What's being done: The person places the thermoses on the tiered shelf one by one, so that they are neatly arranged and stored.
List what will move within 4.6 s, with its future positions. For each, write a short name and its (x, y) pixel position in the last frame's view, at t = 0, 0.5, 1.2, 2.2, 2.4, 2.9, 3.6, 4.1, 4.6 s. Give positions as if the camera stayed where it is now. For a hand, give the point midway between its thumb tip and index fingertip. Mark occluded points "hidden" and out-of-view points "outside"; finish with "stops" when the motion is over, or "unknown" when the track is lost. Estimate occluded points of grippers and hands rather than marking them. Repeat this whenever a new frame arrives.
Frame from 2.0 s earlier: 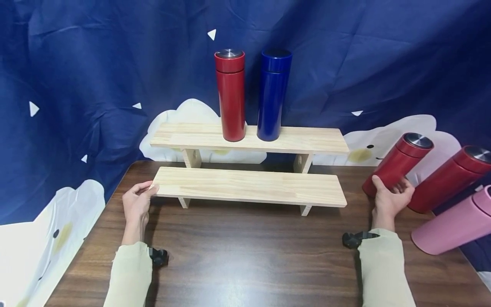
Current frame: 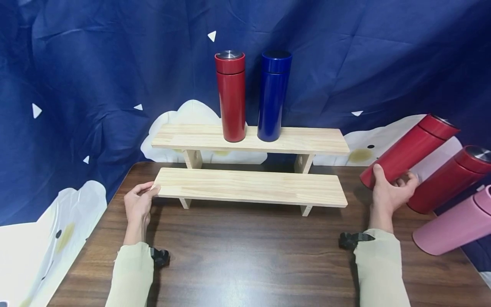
red thermos: (409, 153) (405, 147) (409, 135) (403, 122) (403, 120) (391, 113) (369, 103) (349, 99) (336, 95)
right hand: (394, 166) (387, 162) (391, 152) (383, 143) (382, 141) (370, 134) (352, 125) (339, 119) (329, 115)

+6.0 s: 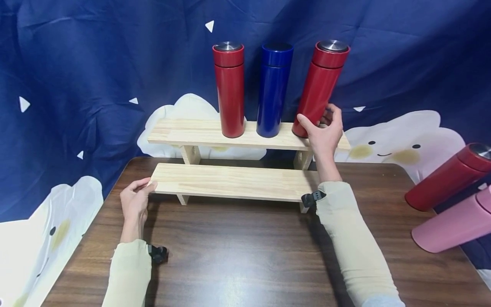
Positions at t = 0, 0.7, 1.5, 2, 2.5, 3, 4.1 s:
right hand: (317, 109) (316, 109) (324, 111) (343, 118) (376, 123) (425, 131) unknown

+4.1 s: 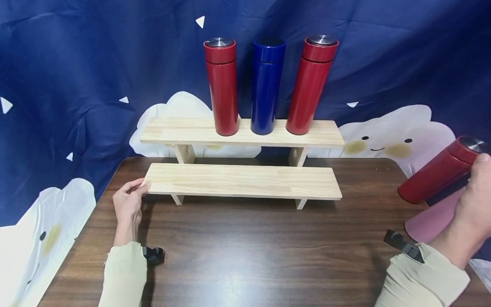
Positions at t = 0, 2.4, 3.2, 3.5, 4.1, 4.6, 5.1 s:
pink thermos: (447, 213) (432, 189) (404, 164) (387, 157) (373, 151) (356, 147) (341, 146)

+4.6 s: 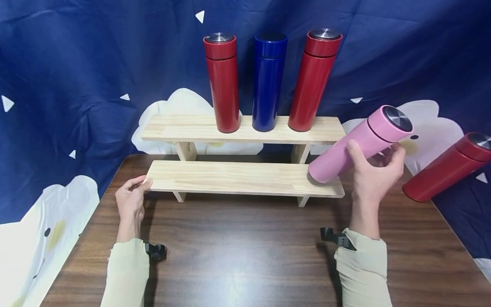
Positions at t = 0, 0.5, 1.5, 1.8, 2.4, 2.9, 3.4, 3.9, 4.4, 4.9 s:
pink thermos: (359, 145) (344, 144) (315, 141) (307, 140) (290, 138) (278, 137) (268, 136) (261, 136) (256, 137) (251, 138)
right hand: (371, 140) (356, 138) (325, 134) (318, 132) (302, 130) (289, 129) (278, 128) (270, 127) (264, 127) (258, 128)

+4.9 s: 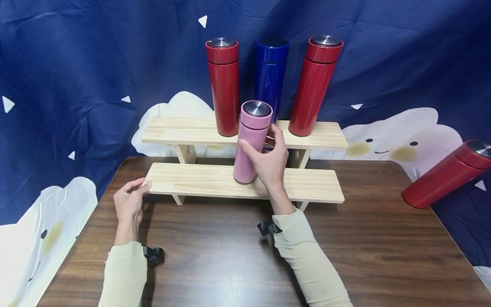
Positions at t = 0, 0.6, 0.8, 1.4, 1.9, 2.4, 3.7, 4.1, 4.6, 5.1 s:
right hand: (259, 132) (251, 134) (249, 135) (250, 139) (259, 144) (291, 142) (414, 164) (429, 173) (442, 183) (448, 190)

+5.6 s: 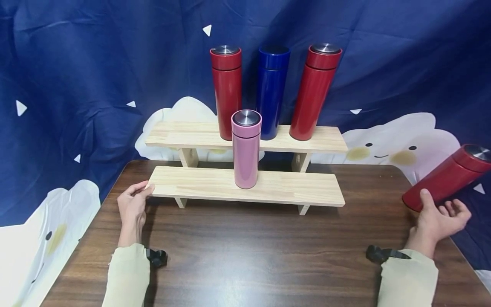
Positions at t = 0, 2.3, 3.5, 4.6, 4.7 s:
red thermos: (448, 177) (446, 178) (436, 162) (428, 150) (427, 150)
right hand: (441, 195) (435, 191) (423, 178) (413, 169) (412, 169)

